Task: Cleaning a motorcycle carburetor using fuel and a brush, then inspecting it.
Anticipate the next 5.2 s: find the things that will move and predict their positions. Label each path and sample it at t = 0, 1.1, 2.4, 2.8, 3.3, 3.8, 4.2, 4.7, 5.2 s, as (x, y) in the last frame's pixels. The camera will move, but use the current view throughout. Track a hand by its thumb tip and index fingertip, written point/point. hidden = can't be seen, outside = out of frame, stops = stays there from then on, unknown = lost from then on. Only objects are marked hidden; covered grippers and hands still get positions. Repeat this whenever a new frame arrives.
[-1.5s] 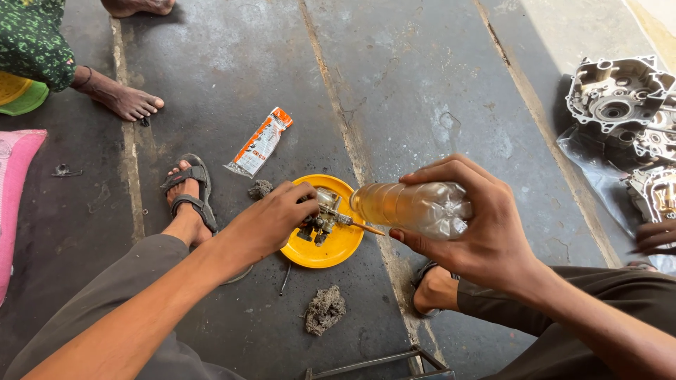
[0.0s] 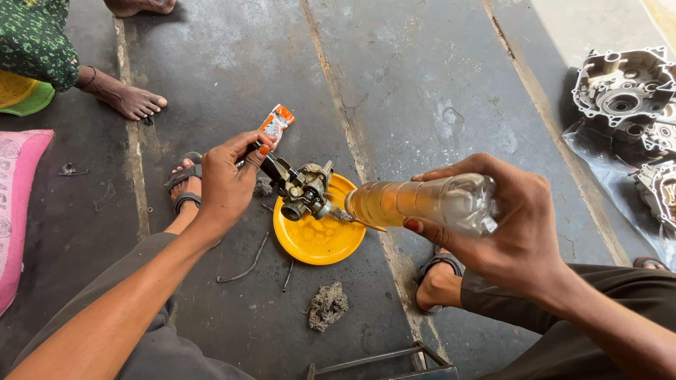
clear plastic fuel bottle: (420, 205) (409, 211) (428, 200) (427, 203) (425, 205) (436, 186) (409, 218) (402, 206) (399, 198)
left hand: (269, 150)/(273, 142) (272, 147)/(276, 141) (255, 148)/(267, 144) (255, 149)/(263, 144) (253, 151)/(262, 147) (272, 156)/(275, 150) (291, 176)/(285, 173) (286, 172)/(282, 176) (295, 174)/(298, 178)
right hand: (414, 226)/(426, 183) (404, 228)/(415, 187) (422, 220)/(440, 177) (418, 224)/(438, 179) (418, 228)/(433, 183) (428, 212)/(442, 156) (404, 240)/(407, 195) (400, 228)/(407, 187) (392, 219)/(400, 176)

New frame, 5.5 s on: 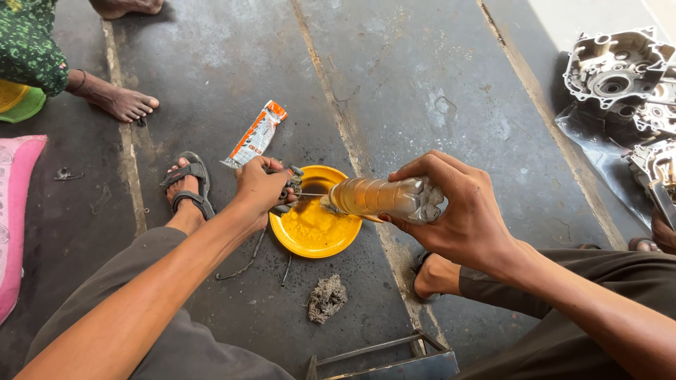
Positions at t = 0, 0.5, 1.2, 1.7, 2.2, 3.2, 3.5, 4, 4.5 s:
metal carburetor with black intake pipe: (288, 190) (295, 180) (304, 186) (303, 193) (300, 202) (302, 202) (311, 188) (303, 183) (303, 181)
clear plastic fuel bottle: (386, 198) (394, 194) (398, 194) (399, 187) (400, 198) (391, 202) (392, 195) (402, 175) (398, 172)
left hand: (290, 171)/(282, 169) (297, 202)/(285, 171) (293, 202)/(289, 172) (285, 203)/(288, 182) (287, 187)/(264, 178) (286, 178)/(258, 180) (286, 171)/(255, 192) (256, 167)/(252, 190) (250, 167)/(255, 187)
right hand: (382, 218)/(397, 179) (390, 214)/(406, 179) (393, 214)/(410, 180) (392, 204)/(412, 169) (394, 216)/(414, 180) (387, 220)/(401, 182) (389, 213)/(403, 171) (412, 187)/(427, 147) (410, 184)/(423, 145)

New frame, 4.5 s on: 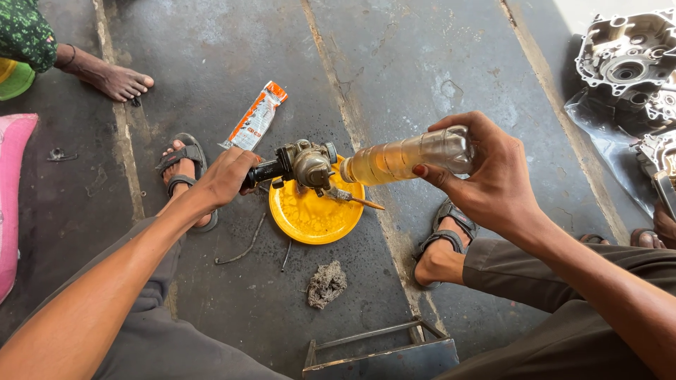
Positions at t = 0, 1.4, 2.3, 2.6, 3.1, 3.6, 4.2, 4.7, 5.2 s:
metal carburetor with black intake pipe: (304, 166) (310, 164) (301, 154) (305, 155) (306, 155) (306, 163) (314, 187) (293, 195) (307, 178)
clear plastic fuel bottle: (406, 158) (403, 168) (407, 163) (407, 162) (408, 153) (411, 155) (415, 165) (420, 154) (432, 139)
left hand: (249, 152)/(255, 172) (273, 165)/(276, 193) (257, 166)/(266, 199) (260, 167)/(269, 201) (260, 166)/(269, 200) (262, 165)/(272, 197) (278, 188)/(272, 196) (289, 198)/(283, 176) (302, 191)/(310, 165)
right hand: (418, 172)/(433, 130) (406, 187)/(424, 140) (405, 182)/(430, 136) (402, 181)/(426, 138) (411, 169)/(437, 124) (422, 168)/(442, 125) (422, 177)/(440, 133) (453, 145)/(446, 137) (471, 124)/(450, 129)

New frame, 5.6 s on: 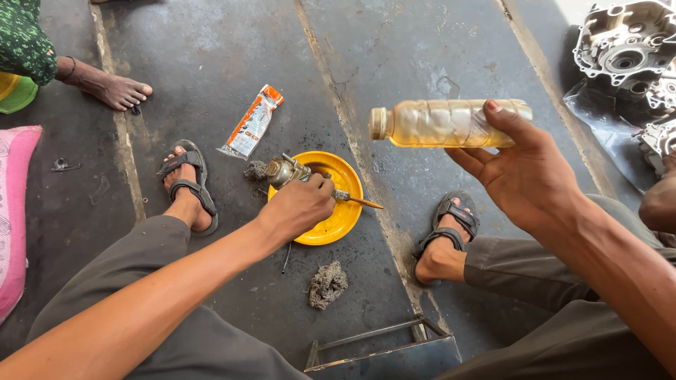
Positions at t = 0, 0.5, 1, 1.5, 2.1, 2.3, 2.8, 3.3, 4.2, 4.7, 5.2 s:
metal carburetor with black intake pipe: (287, 173) (305, 186) (274, 163) (283, 165) (284, 159) stops
clear plastic fuel bottle: (450, 123) (467, 122) (442, 136) (399, 157) (406, 183) (407, 188) (409, 189) (411, 188) (412, 186) (432, 179) (435, 197)
left hand: (314, 205)/(314, 203) (296, 183)/(307, 160) (252, 105)/(255, 105) (261, 104)/(259, 105) (249, 124)/(256, 126) (251, 123)/(258, 127) (253, 123)/(260, 127) (255, 124)/(261, 127) (254, 125)/(260, 129) (263, 127)/(271, 127) (261, 124)/(272, 126)
right hand: (490, 109)/(477, 111) (512, 106)/(491, 111) (475, 132)/(474, 116) (396, 175)/(420, 122) (386, 209)/(410, 156) (383, 214)/(406, 163) (383, 216)/(408, 165) (386, 215)/(409, 164) (384, 210)/(414, 165) (399, 203)/(436, 152) (387, 221)/(422, 177)

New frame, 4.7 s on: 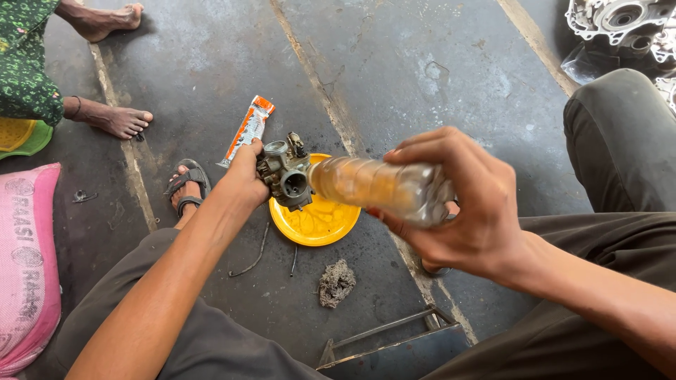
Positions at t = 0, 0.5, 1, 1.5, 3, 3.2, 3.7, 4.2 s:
metal carburetor with black intake pipe: (285, 171) (284, 171) (292, 169) (290, 191) (249, 221) (264, 224) (257, 227) (263, 225)
clear plastic fuel bottle: (378, 186) (375, 206) (417, 119) (480, 51) (413, 155) (397, 176) (391, 178) (402, 176)
left hand: (258, 140)/(266, 139) (255, 138)/(267, 139) (286, 138)/(280, 134) (281, 174)/(269, 171) (236, 242)/(238, 245) (249, 243)/(248, 243) (254, 246)/(244, 245) (252, 251)/(239, 257)
right hand: (373, 208)/(400, 154) (361, 227)/(386, 181) (439, 118)/(447, 99) (523, 63)/(475, 71) (399, 170)/(409, 157) (389, 180)/(401, 166) (383, 191)/(397, 174) (329, 289)/(317, 270)

